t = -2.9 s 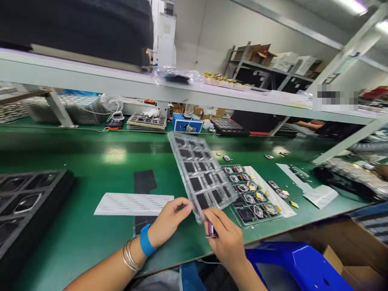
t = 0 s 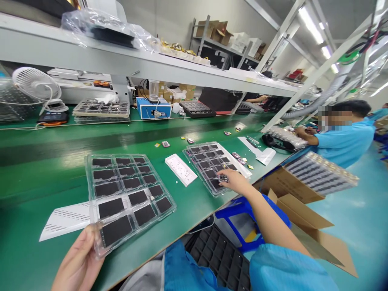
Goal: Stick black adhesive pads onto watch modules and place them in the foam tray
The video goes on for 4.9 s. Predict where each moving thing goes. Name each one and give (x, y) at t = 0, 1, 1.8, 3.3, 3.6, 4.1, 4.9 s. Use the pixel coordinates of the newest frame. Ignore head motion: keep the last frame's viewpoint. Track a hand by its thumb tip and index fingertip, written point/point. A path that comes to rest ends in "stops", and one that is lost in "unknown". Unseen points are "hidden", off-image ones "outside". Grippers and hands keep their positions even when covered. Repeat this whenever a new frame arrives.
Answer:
metal tweezers: hidden hidden hidden (129, 188) (123, 197) (123, 196) (181, 157)
clear plastic tray with black squares: (215, 164) (201, 174) stops
clear plastic tray with black squares: (126, 195) (328, 79) hidden hidden hidden hidden hidden
purple watch module with yellow battery: (223, 178) (218, 185) stops
purple watch module with yellow battery: (166, 144) (166, 144) (166, 144) (110, 206) (110, 211) (112, 210) (110, 203)
white sheet of black adhesive pads: (79, 217) (79, 217) (98, 208) (101, 210) stops
left hand: (99, 232)/(99, 234) (123, 200)/(124, 191) (125, 200)/(121, 185) (116, 203)/(122, 195) (118, 203)/(124, 198) (118, 202)/(121, 203) (117, 200)/(118, 192)
right hand: (221, 183)/(217, 175) (375, 99)/(379, 79) unknown

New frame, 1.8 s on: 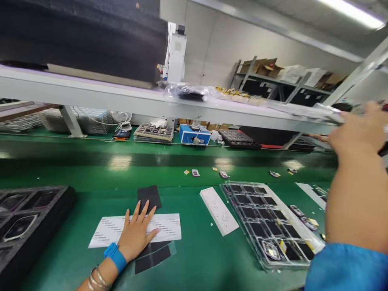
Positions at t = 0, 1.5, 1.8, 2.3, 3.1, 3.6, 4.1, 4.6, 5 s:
metal tweezers: hidden (165, 216) (159, 225) (158, 223) (219, 194) (164, 226) (163, 228) stops
purple watch module with yellow battery: (195, 172) (149, 229) (148, 235) (149, 234) (149, 227) (150, 231) (151, 232) (149, 230) (149, 230)
left hand: (157, 227)/(156, 208) (153, 231)/(157, 222) (154, 232)/(158, 226) (154, 231)/(155, 231) (154, 228)/(154, 217) (155, 234)/(154, 219) (154, 236)/(155, 219) (154, 230)/(156, 219) (154, 226)/(156, 218)

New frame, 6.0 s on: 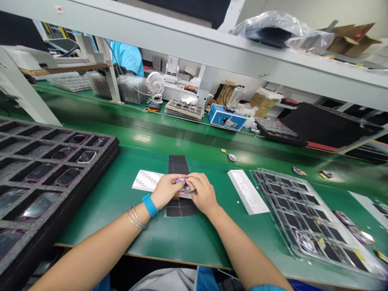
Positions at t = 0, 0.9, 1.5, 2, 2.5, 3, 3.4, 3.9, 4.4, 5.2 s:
metal tweezers: (192, 190) (193, 186) (201, 180) (203, 184) (202, 185) (220, 176) (196, 170) (195, 169) (196, 170) (208, 168)
purple watch module with yellow battery: (182, 183) (181, 183) (182, 184) (184, 183) (183, 184) (181, 177) (170, 194) (170, 193) (171, 193) (173, 186)
left hand: (188, 182)/(190, 177) (185, 182)/(188, 177) (186, 185)/(191, 180) (187, 179)/(190, 176) (187, 178)/(189, 177) (186, 179)/(185, 173) (177, 195)/(181, 181) (177, 195)/(180, 182) (178, 195)/(181, 183) (179, 187)/(182, 180)
right hand: (190, 184)/(185, 181) (189, 182)/(185, 182) (186, 182)/(189, 183) (193, 176)/(189, 177) (191, 178)/(188, 178) (220, 160)/(211, 171) (189, 175)/(191, 172) (187, 174)/(188, 172) (187, 175)/(188, 174) (199, 166)/(199, 165)

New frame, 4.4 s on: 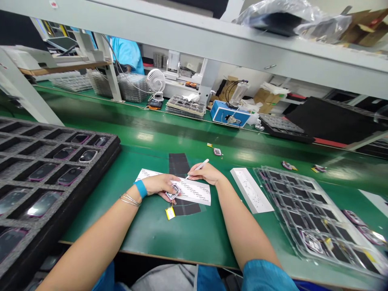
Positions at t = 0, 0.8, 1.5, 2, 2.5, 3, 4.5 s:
metal tweezers: (198, 168) (210, 166) (207, 174) (208, 175) (215, 179) hidden (199, 143)
purple watch module with yellow battery: (173, 192) (174, 185) (177, 168) (177, 168) (181, 170) (200, 175) hidden
purple watch module with yellow battery: (218, 152) (218, 152) (218, 152) (218, 152) (218, 152) (218, 152) (197, 146)
left hand: (179, 194)/(182, 181) (181, 186)/(183, 179) (180, 167)/(182, 158) (180, 168)/(182, 157) (185, 173)/(182, 159) (192, 178)/(188, 161) (186, 190)/(181, 170)
right hand: (189, 174)/(190, 172) (201, 165)/(200, 164) (194, 170)/(196, 169) (194, 170)/(195, 170) (204, 170)/(201, 166) (191, 181)/(194, 172) (195, 149)/(198, 148)

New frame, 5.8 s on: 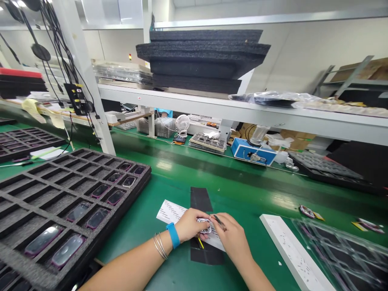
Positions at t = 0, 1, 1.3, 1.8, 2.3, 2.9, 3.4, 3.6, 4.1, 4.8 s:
metal tweezers: (218, 221) (216, 222) (246, 210) (280, 214) (222, 221) (221, 223) (217, 224) (216, 226) stops
purple watch module with yellow battery: (205, 225) (206, 225) (204, 219) (204, 211) (210, 221) (208, 219) (209, 218) (208, 218) (208, 217) (210, 221)
left hand: (215, 226)/(216, 224) (213, 226)/(217, 224) (212, 220)/(210, 211) (207, 211)/(205, 204) (214, 222)/(213, 217) (210, 214)/(211, 212) (210, 213)/(211, 212) (210, 214)/(211, 211) (212, 215)/(212, 210) (215, 222)/(217, 216)
right hand: (213, 219)/(209, 219) (214, 221)/(209, 220) (243, 210)/(238, 208) (272, 216)/(266, 213) (221, 219)/(211, 213) (220, 222)/(210, 218) stops

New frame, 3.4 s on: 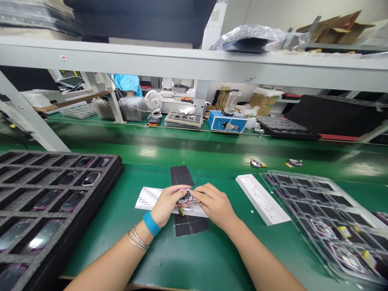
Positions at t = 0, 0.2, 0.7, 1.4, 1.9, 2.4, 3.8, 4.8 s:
metal tweezers: (197, 198) (197, 200) (197, 200) (196, 202) (199, 198) (204, 195) (214, 185) (200, 181)
purple watch module with yellow battery: (186, 196) (186, 196) (185, 196) (188, 198) (186, 197) (185, 196) (187, 198) (176, 225)
left hand: (189, 190)/(191, 187) (190, 190)/(191, 187) (191, 191)/(192, 186) (195, 196)/(197, 189) (190, 194)/(193, 188) (190, 195)/(194, 188) (195, 197)/(193, 194) (181, 232)/(187, 198)
right hand: (200, 195)/(189, 194) (199, 195)/(189, 193) (199, 196)/(189, 193) (197, 196)/(189, 196) (193, 195)/(188, 192) (192, 193)/(191, 194) (200, 187)/(196, 182) (190, 187)/(192, 185)

